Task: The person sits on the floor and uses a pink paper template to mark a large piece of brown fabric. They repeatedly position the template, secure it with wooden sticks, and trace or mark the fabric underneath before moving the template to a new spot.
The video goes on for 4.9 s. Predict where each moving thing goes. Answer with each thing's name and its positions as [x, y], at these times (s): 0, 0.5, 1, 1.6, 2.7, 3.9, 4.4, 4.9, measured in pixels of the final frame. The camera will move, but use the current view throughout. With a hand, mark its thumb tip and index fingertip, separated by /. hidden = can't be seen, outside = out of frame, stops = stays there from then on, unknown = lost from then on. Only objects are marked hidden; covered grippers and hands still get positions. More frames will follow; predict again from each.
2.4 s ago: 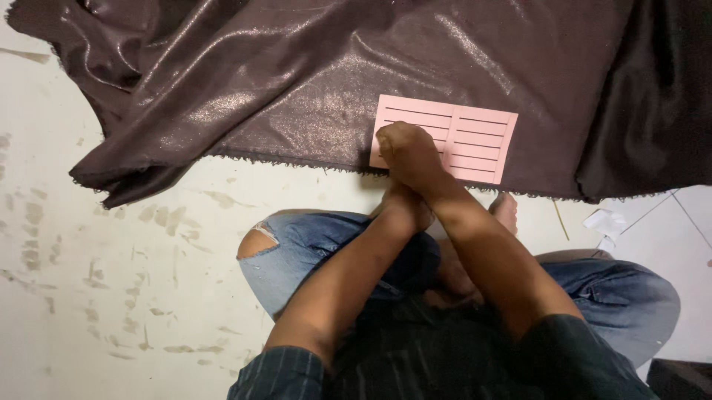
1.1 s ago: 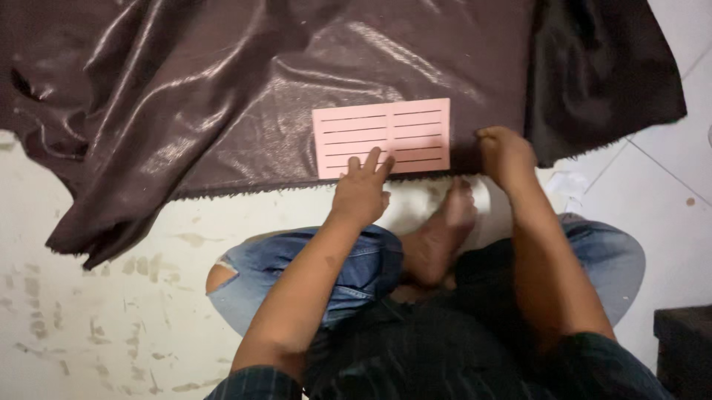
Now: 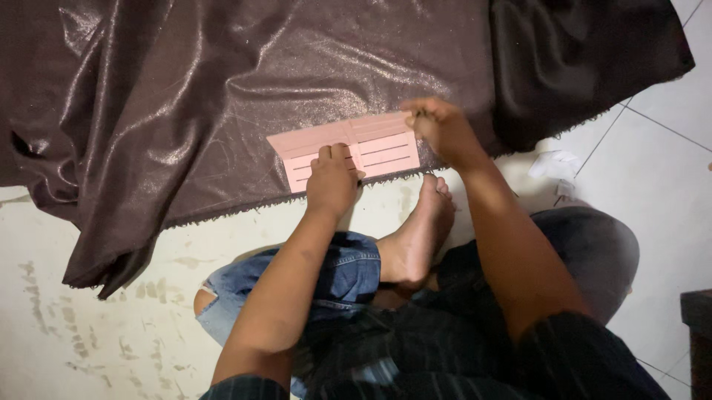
pink paper template: [350, 149] [350, 157] [348, 160] [350, 160] [345, 149] [356, 140] [358, 139] [363, 136]
left hand: [360, 177]/[342, 149] [360, 181]/[340, 158] [359, 183]/[337, 161] [360, 187]/[353, 163] [362, 187]/[361, 147] [369, 172]/[375, 136] [368, 173]/[376, 136] [377, 170]/[378, 130]
right hand: [410, 122]/[408, 105] [424, 163]/[410, 148] [412, 192]/[411, 145] [399, 204]/[415, 146] [386, 175]/[394, 151] [387, 121]/[389, 122] [383, 120]/[385, 119] [369, 121]/[369, 122]

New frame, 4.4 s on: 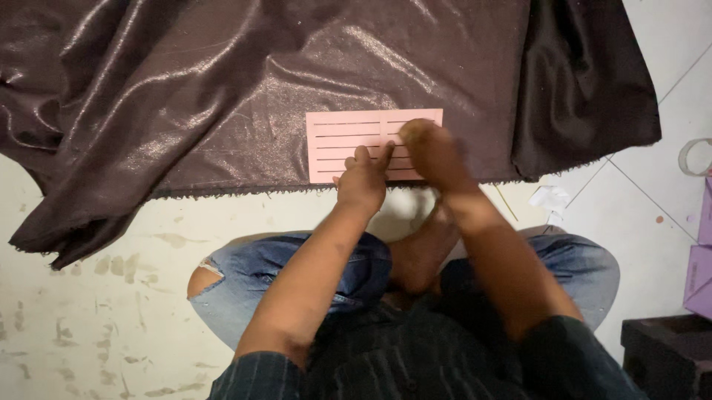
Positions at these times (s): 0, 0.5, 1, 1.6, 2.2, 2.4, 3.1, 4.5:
pink paper template: [375, 143] [383, 141] [397, 142] [393, 145] [399, 141] [398, 143] [389, 143] [361, 139]
left hand: [378, 178]/[392, 145] [385, 177]/[394, 139] [392, 185]/[387, 161] [398, 170]/[386, 147] [397, 180]/[393, 160] [396, 176]/[395, 149] [393, 178]/[389, 151] [370, 172]/[392, 137]
right hand: [405, 130]/[406, 130] [394, 129]/[391, 129] [339, 139]/[337, 139] [351, 143]/[356, 143] [326, 134]/[334, 139] [326, 135]/[334, 140] [360, 140]/[359, 133] [441, 142]/[437, 139]

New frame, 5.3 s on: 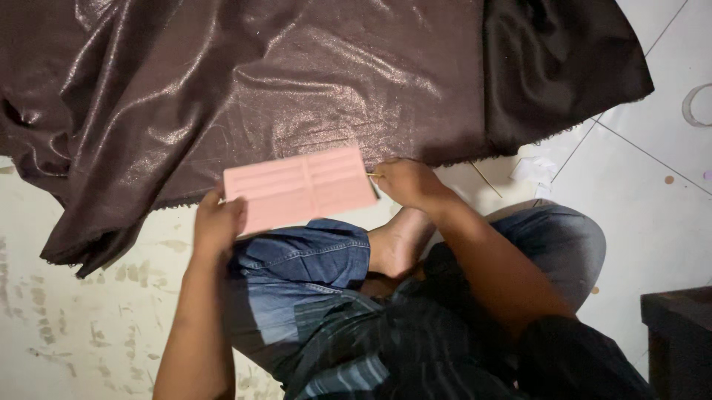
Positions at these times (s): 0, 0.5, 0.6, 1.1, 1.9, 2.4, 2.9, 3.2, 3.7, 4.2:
pink paper template: [300, 190] [328, 223] stops
large brown fabric: [306, 83] [306, 83] [304, 88] [314, 90] [317, 85] [315, 87] [312, 89] [316, 89] [320, 90] [313, 82]
thin yellow marking stick: [376, 174] [442, 119] [449, 116] [506, 131] [516, 108] [438, 146] [426, 154] [427, 152] [430, 148] [505, 99]
left hand: [244, 201]/[238, 187] [245, 212]/[231, 199] [245, 194]/[240, 192] [248, 170]/[257, 177] [249, 175]/[254, 181] [246, 175]/[252, 180] [248, 176]/[253, 181] [248, 176]/[253, 180] [274, 172]/[272, 184] [267, 168]/[274, 171]
right hand: [378, 174]/[378, 172] [437, 131]/[444, 119] [439, 127]/[449, 113] [481, 150]/[518, 126] [501, 134]/[523, 111] [447, 163]/[448, 148] [441, 159]/[424, 149] [428, 166]/[400, 152] [442, 149]/[437, 144] [513, 111]/[511, 99]

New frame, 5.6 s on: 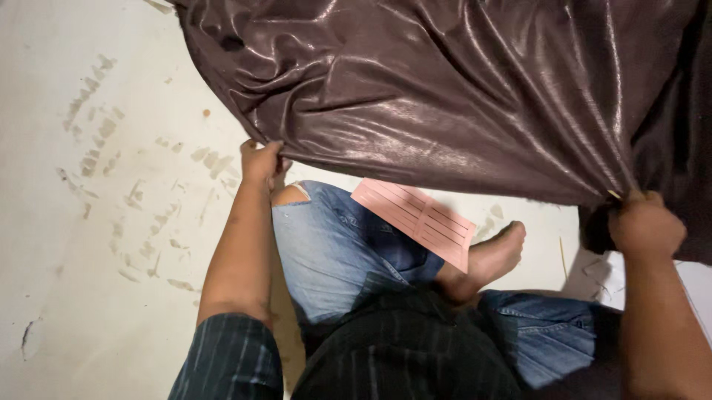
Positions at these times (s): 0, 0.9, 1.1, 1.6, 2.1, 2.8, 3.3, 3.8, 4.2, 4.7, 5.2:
pink paper template: [416, 221] [416, 221] [413, 216] [522, 190] [469, 224] [471, 226] [449, 235] stops
large brown fabric: [445, 94] [478, 108] [469, 108] [465, 109] [459, 89] [468, 83] [471, 78] [453, 89] [459, 97] [449, 106] [448, 107]
thin yellow marking stick: [615, 194] hidden hidden hidden hidden hidden hidden hidden hidden [499, 92] [494, 201]
left hand: [279, 141]/[256, 140] [356, 131]/[355, 122] [352, 137]/[352, 132] [332, 113]/[313, 71] [396, 90]/[392, 31] [329, 80]/[324, 73] [349, 135]/[355, 122] [301, 126]/[304, 117] [326, 142]/[323, 143] [338, 143]/[315, 131] [341, 136]/[313, 124]
right hand: [620, 200]/[629, 202] [479, 267]/[475, 238] [456, 264]/[449, 245] [561, 253]/[555, 240] [494, 265]/[504, 242] [491, 284]/[497, 240] [492, 240]/[494, 225] [704, 206]/outside outside [515, 91]/[521, 85] [491, 201]/[493, 196]

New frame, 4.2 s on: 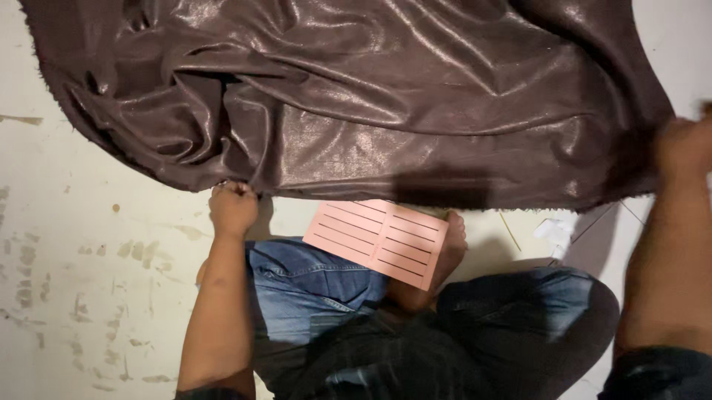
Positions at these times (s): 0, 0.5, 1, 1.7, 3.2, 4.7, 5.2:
large brown fabric: [356, 100] [349, 111] [350, 112] [370, 120] [361, 108] [345, 98] [352, 103]
thin yellow marking stick: hidden [393, 82] [424, 189] hidden [488, 190] [460, 165] [487, 171]
left hand: [246, 186]/[246, 187] [261, 182]/[234, 179] [261, 175]/[229, 172] [228, 167]/[214, 172] unknown
right hand: [649, 116]/[658, 101] [406, 76]/[410, 68] [420, 191]/[424, 184] [466, 192]/[482, 173] [465, 207]/[522, 171] [456, 177]/[463, 158] [503, 173]/[504, 167]

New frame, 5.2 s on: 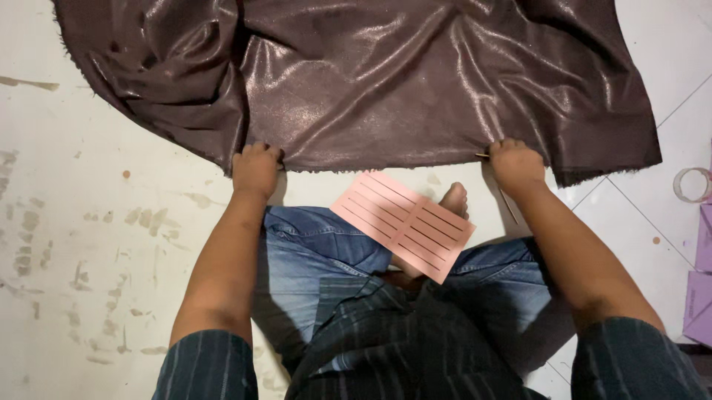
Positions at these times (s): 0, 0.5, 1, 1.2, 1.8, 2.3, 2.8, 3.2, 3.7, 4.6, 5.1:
pink paper template: [402, 224] [402, 224] [408, 226] [431, 215] [425, 150] [397, 150] [383, 159] stops
thin yellow marking stick: [483, 156] [486, 153] [491, 153] [493, 153] [500, 154] [517, 156] [460, 151] [451, 157] [452, 170] stops
left hand: [275, 163]/[278, 156] [310, 178]/[295, 150] [340, 194]/[345, 174] [359, 184]/[353, 183] [340, 165]/[334, 155] [308, 146]/[322, 156] [343, 175]/[340, 199] [339, 175]/[333, 201] [331, 174]/[327, 196] stops
right hand: [497, 156]/[498, 152] [490, 161]/[498, 157] [470, 217]/[470, 214] [499, 194]/[496, 194] [480, 163]/[478, 165] [499, 158]/[488, 153] [450, 165]/[456, 154] [442, 167]/[451, 160] [444, 181]/[445, 173] [451, 173]/[445, 168] [447, 180]/[440, 170]

